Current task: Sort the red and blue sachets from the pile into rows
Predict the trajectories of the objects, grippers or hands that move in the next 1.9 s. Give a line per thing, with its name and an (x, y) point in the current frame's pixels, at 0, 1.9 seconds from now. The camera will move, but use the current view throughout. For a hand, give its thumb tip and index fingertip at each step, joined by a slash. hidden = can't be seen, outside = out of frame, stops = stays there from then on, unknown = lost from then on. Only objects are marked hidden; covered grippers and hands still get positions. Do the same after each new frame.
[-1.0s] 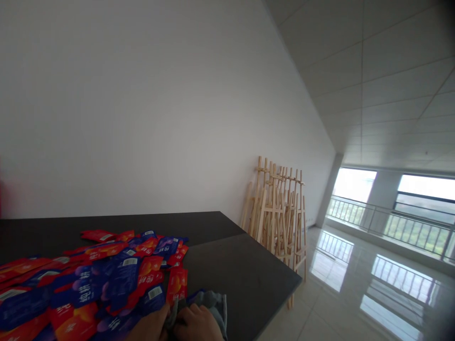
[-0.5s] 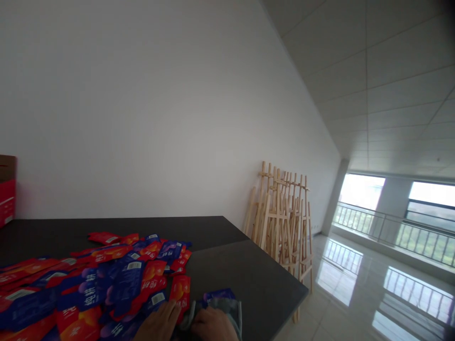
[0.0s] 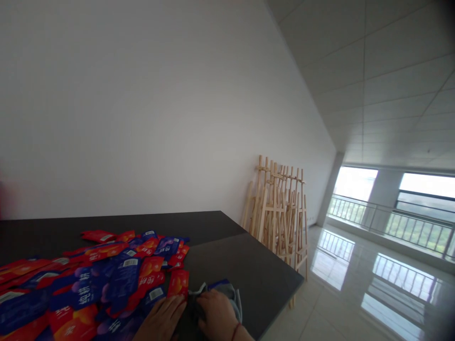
grey cloth: (223, 300) (210, 317)
right hand: (201, 322)/(197, 312) (173, 333)/(174, 323)

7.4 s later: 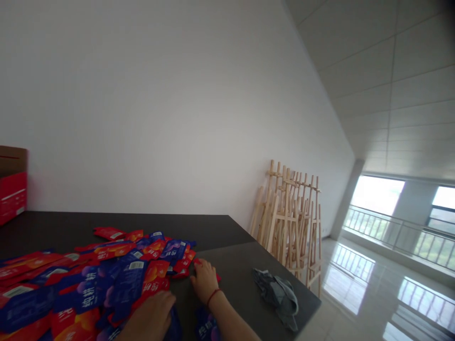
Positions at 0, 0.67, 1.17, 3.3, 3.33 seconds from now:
red sachet: (155, 278) (154, 294) (163, 311) (214, 262) (214, 263)
left hand: (163, 306)/(175, 303) (147, 292)/(160, 288) unknown
right hand: (191, 279)/(193, 264) (165, 284)/(165, 278) (164, 322)/(169, 305) (207, 272)/(211, 258) (206, 272)/(211, 257)

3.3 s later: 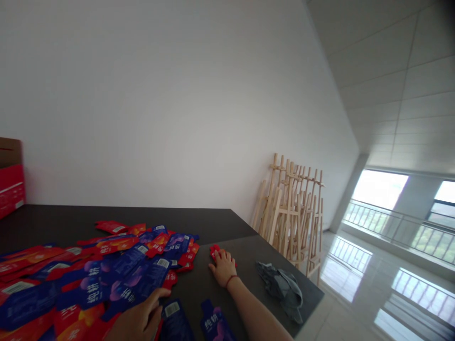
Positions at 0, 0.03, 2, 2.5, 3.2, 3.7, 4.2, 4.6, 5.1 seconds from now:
red sachet: hidden hidden (188, 258) (188, 258) (188, 258) (173, 257) (158, 275) (147, 298) (221, 259)
left hand: (160, 307)/(170, 299) (160, 307)/(170, 299) (154, 288)/(160, 285) (158, 294)/(162, 292) (161, 296)/(167, 302) (160, 299)/(166, 305) (162, 281)/(162, 291) (158, 282)/(156, 287) (150, 275)/(148, 293)
right hand: (211, 267)/(215, 252) (211, 267)/(215, 251) (223, 257)/(224, 256) (234, 257)/(232, 251) (220, 260)/(217, 257) (184, 258)/(179, 255) (160, 293)/(161, 294) (157, 310)/(160, 316) (223, 266)/(222, 270)

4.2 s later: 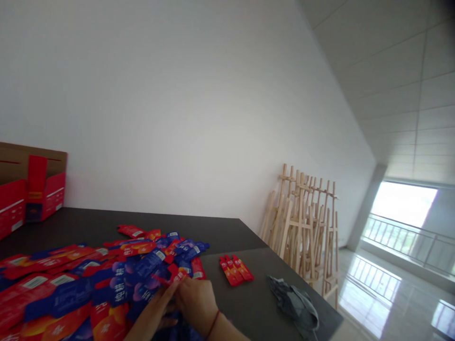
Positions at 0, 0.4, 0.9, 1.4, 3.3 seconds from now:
red sachet: (177, 278) (169, 298) (233, 267) (242, 266) (245, 269)
red sachet: hidden (189, 284) (189, 284) (189, 284) (174, 312)
left hand: (178, 285)/(177, 295) (176, 284)/(173, 290) (168, 278)/(164, 296) (171, 282)/(168, 301) (176, 284)/(170, 296)
right hand: (175, 297)/(176, 298) (173, 314)/(175, 320) (233, 275)/(232, 280) (243, 260)/(247, 255) (169, 340)/outside

